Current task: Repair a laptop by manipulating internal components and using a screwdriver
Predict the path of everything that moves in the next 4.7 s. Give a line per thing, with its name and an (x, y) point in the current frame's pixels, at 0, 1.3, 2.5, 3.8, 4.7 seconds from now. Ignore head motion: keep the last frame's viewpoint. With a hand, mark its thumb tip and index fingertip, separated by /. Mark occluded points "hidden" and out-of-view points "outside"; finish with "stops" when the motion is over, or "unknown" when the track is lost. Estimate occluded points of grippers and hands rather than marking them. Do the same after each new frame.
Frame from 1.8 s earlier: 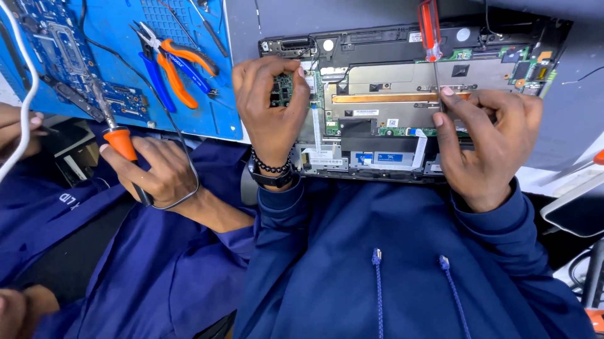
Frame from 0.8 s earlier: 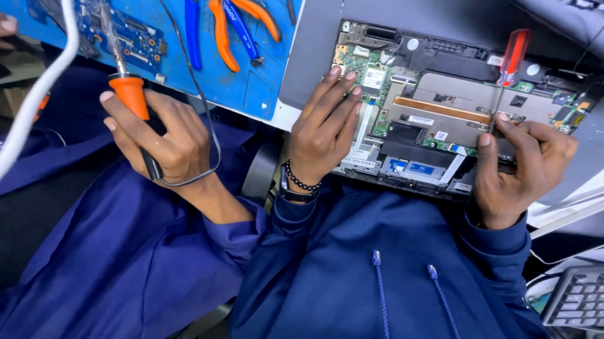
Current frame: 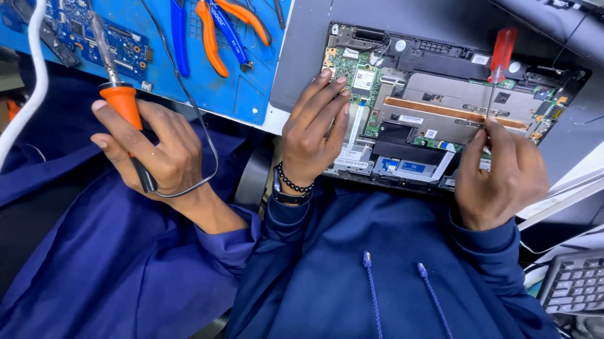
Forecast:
opened laptop with exposed motherboard: (442, 113) (442, 113) (442, 113) (449, 127) (390, 142)
red-handled screwdriver: (494, 87) (557, 141) (553, 160) (569, 155) (483, 192)
left hand: (343, 106)/(349, 94) (391, 104)/(391, 75) (408, 110)/(414, 100) (348, 116)/(338, 102) (297, 121)/(297, 110)
right hand: (487, 129)/(491, 118) (542, 181)/(536, 157) (516, 183)/(524, 165) (536, 179)/(539, 159) (466, 215)/(463, 197)

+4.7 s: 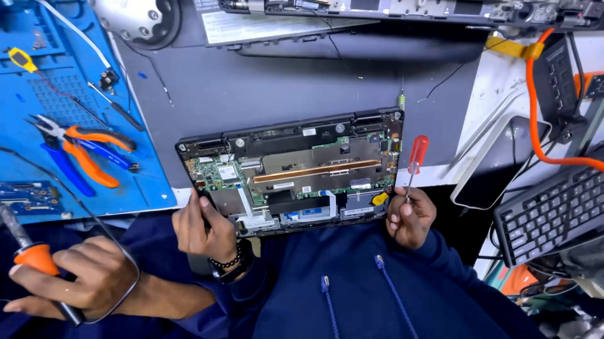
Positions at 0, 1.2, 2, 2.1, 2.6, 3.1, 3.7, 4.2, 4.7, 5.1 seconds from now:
opened laptop with exposed motherboard: (297, 174) (310, 177) (331, 168) (335, 167) (335, 165) (337, 165) (337, 165) (332, 168) stops
red-handled screwdriver: (412, 177) (402, 195) (317, 212) (312, 215) (307, 215) (307, 215) (306, 215) (304, 214) (303, 207) (326, 181)
left hand: (202, 195)/(193, 188) (212, 195)/(204, 190) (216, 198)/(211, 193) (216, 201)/(211, 192) (213, 205)/(214, 192) (205, 210)/(211, 200) (219, 202)/(217, 193) (215, 200)/(210, 190) (216, 195)/(209, 187) (215, 195)/(209, 188)
right hand: (406, 205)/(398, 188) (402, 213)/(398, 197) (341, 230)/(328, 217) (338, 232)/(321, 220) (334, 233)/(316, 222) (333, 231)/(316, 221) (333, 231)/(315, 220) (332, 230)/(314, 220) (331, 225)/(314, 214) (346, 204)/(329, 190)

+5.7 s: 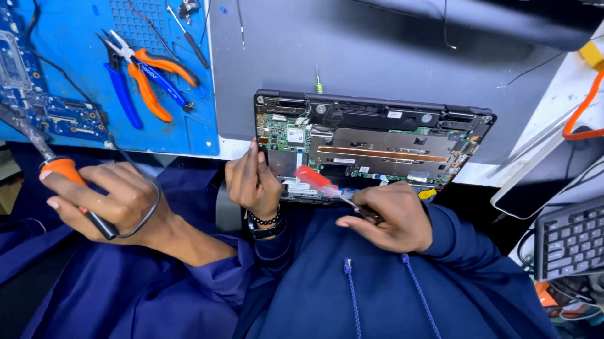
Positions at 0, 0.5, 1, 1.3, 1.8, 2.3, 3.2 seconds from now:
opened laptop with exposed motherboard: (368, 153) (366, 151) (365, 154) (360, 152) (363, 155) (371, 153) (380, 145)
red-handled screwdriver: (342, 198) (358, 156) (351, 150) (324, 182) (423, 160) (413, 169) (320, 167)
right hand: (345, 216)/(350, 207) (366, 171)/(360, 160) (361, 169)/(357, 163) (328, 181)/(324, 177) (430, 172)/(420, 167) (410, 175)/(395, 175) (333, 168)/(323, 153)

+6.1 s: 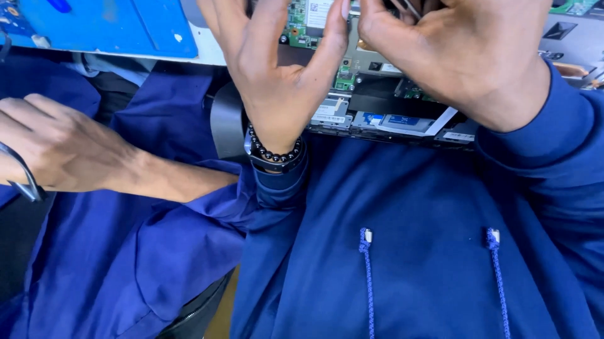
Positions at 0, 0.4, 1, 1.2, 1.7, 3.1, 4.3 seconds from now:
opened laptop with exposed motherboard: (415, 57) (407, 62) (412, 70) (411, 77) (403, 91) (472, 80) (470, 87)
left hand: outside (344, 5)/outside (348, 9)/outside (348, 10)/outside (344, 28)/outside (361, 8)/outside outside

